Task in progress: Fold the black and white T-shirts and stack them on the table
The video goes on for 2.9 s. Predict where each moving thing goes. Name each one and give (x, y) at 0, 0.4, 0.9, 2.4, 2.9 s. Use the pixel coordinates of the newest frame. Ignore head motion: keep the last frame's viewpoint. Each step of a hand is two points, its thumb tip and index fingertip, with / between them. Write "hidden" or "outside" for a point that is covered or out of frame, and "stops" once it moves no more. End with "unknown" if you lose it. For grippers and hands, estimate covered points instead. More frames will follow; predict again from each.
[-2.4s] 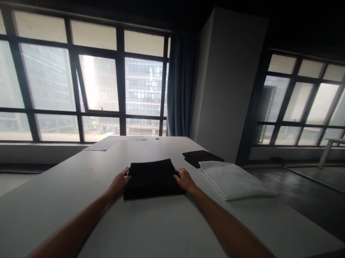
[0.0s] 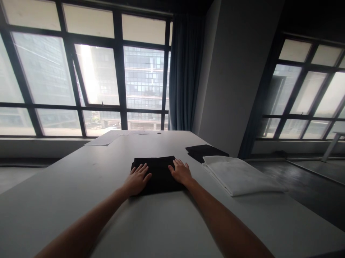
folded black T-shirt: (156, 175) (155, 174) (157, 174) hidden (203, 148)
right hand: (168, 165)/(172, 160) (160, 174)/(163, 167) (174, 171)/(181, 169) unknown

